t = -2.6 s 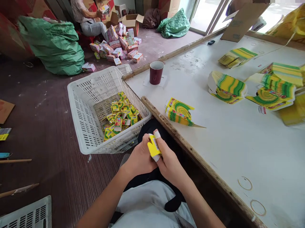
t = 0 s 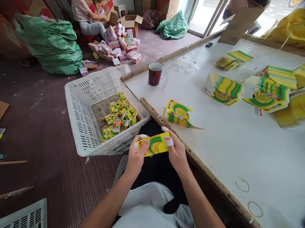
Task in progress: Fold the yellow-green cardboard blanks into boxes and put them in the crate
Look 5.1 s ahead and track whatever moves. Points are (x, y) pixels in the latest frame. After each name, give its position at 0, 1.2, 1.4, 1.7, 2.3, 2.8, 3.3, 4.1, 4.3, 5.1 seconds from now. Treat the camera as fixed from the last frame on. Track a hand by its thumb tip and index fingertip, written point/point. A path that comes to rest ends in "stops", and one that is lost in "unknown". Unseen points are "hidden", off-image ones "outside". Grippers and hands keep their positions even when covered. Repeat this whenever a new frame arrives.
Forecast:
yellow-green cardboard box: hidden (133, 143) (142, 137) (148, 138) (154, 137) (155, 147) (160, 147) (151, 144) (152, 146) hidden
left hand: (150, 141)/(148, 141) (130, 135)/(136, 134) (136, 136)/(139, 130) (140, 132)/(144, 132) (162, 150)/(151, 134) (162, 158)/(152, 136) (159, 158)/(153, 144) (149, 153)/(148, 137) (150, 154)/(150, 138) (138, 137)/(129, 125)
right hand: (167, 135)/(160, 130) (134, 161)/(139, 144) (142, 151)/(145, 143) (154, 146)/(155, 145) (169, 141)/(173, 134) (164, 142)/(164, 152) (156, 145)/(151, 141) (159, 148)/(152, 142) (159, 150)/(154, 146) (186, 120)/(187, 113)

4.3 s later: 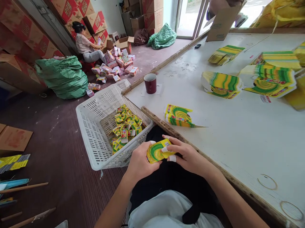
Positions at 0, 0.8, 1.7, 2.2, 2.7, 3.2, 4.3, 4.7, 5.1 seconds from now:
yellow-green cardboard box: hidden (180, 113) (151, 145) (156, 146) (164, 151) (161, 146) (158, 150) (154, 146) (155, 150)
left hand: (159, 160)/(156, 144) (145, 144)/(135, 134) (141, 142)/(145, 141) (164, 161)/(156, 143) (164, 163)/(158, 147) (166, 156)/(155, 140) (161, 155)/(150, 140) (152, 144)/(142, 138) (152, 146)/(143, 140)
right hand: (166, 155)/(161, 151) (190, 121)/(189, 114) (155, 151)/(155, 150) (168, 145)/(159, 148) (168, 143)/(173, 152) (172, 149)/(160, 141) (165, 150)/(157, 137) (164, 149)/(157, 140) (165, 155)/(160, 152)

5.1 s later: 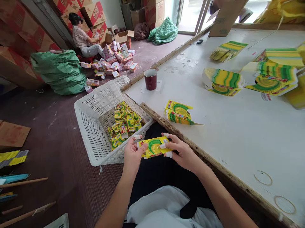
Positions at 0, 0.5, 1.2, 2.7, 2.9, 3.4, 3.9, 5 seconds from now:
yellow-green cardboard box: (154, 147) (154, 144) (160, 146) hidden hidden hidden hidden hidden
yellow-green cardboard box: hidden hidden hidden (142, 141) (141, 143) (153, 140) (154, 151) (161, 150)
left hand: (150, 143)/(141, 137) (150, 140)/(142, 134) (156, 145)/(153, 141) (122, 145)/(141, 132) (123, 139)/(140, 136) (147, 137)/(149, 137) (144, 169)/(150, 135) (169, 159)/(156, 137)
right hand: (163, 151)/(158, 149) (161, 150)/(159, 144) (164, 142)/(167, 134) (151, 152)/(155, 136) (144, 160)/(148, 143) (163, 143)/(157, 144) (170, 143)/(158, 147) (171, 143)/(157, 145)

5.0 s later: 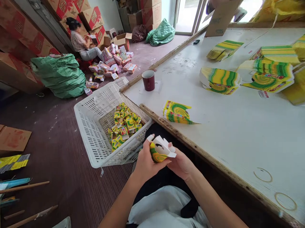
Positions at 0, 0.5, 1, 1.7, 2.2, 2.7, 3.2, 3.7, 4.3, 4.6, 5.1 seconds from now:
yellow-green cardboard box: hidden hidden hidden hidden (178, 110) (137, 144) (150, 143) (156, 145) (157, 146) (157, 143) (160, 148)
left hand: (169, 159)/(155, 138) (168, 161)/(160, 146) (158, 155)/(154, 141) (159, 155)/(154, 140) (141, 140)/(130, 131) (129, 145)/(141, 132) (144, 139)/(145, 136) (165, 158)/(157, 140) (166, 156)/(151, 136) (165, 153)/(150, 134) (162, 158)/(161, 145)
right hand: (170, 143)/(157, 145) (160, 142)/(158, 141) (166, 147)/(159, 133) (160, 153)/(160, 138) (189, 120)/(186, 112) (149, 155)/(151, 139) (160, 144)/(156, 143) (165, 148)/(153, 147) (164, 138)/(164, 146) (167, 144)/(160, 143) (155, 152)/(151, 138)

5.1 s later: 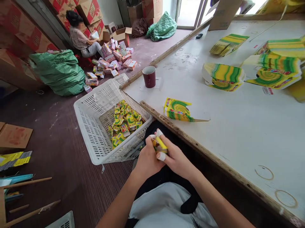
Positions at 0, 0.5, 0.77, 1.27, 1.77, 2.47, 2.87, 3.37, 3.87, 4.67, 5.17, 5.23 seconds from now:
yellow-green cardboard box: (160, 145) (155, 144) (156, 145) (122, 124) hidden hidden hidden hidden hidden hidden hidden hidden
yellow-green cardboard box: hidden hidden hidden (177, 106) (165, 119) (147, 141) (151, 151) (153, 140) (156, 143) (159, 146) stops
left hand: (162, 155)/(161, 143) (157, 152)/(152, 139) (158, 154)/(155, 138) (134, 134)/(112, 123) (151, 145)/(144, 133) (136, 140)/(144, 138) (131, 154)/(141, 132) (161, 151)/(149, 134) (164, 153)/(151, 135) (158, 154)/(155, 140) stops
right hand: (155, 150)/(151, 135) (160, 149)/(153, 136) (164, 148)/(158, 147) (176, 125)/(177, 112) unknown

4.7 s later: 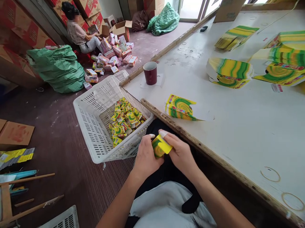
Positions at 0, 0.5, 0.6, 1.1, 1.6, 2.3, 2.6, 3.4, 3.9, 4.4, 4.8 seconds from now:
yellow-green cardboard box: (161, 146) (158, 146) (159, 146) (163, 142) (126, 122) hidden hidden hidden hidden hidden hidden
yellow-green cardboard box: hidden hidden hidden hidden (181, 104) (143, 138) (141, 142) (151, 143) (156, 142) (152, 138) (158, 146)
left hand: (159, 154)/(156, 139) (158, 156)/(155, 140) (159, 155)/(155, 139) (163, 151)/(158, 139) (135, 134)/(116, 121) unknown
right hand: (165, 145)/(155, 133) (166, 152)/(159, 149) (165, 153)/(159, 149) (168, 138)/(163, 125) (183, 115)/(187, 103) (157, 147)/(160, 133) (145, 157)/(147, 144) (164, 145)/(156, 145) (166, 143)/(157, 144) (164, 145)/(167, 134) (164, 140)/(159, 145)

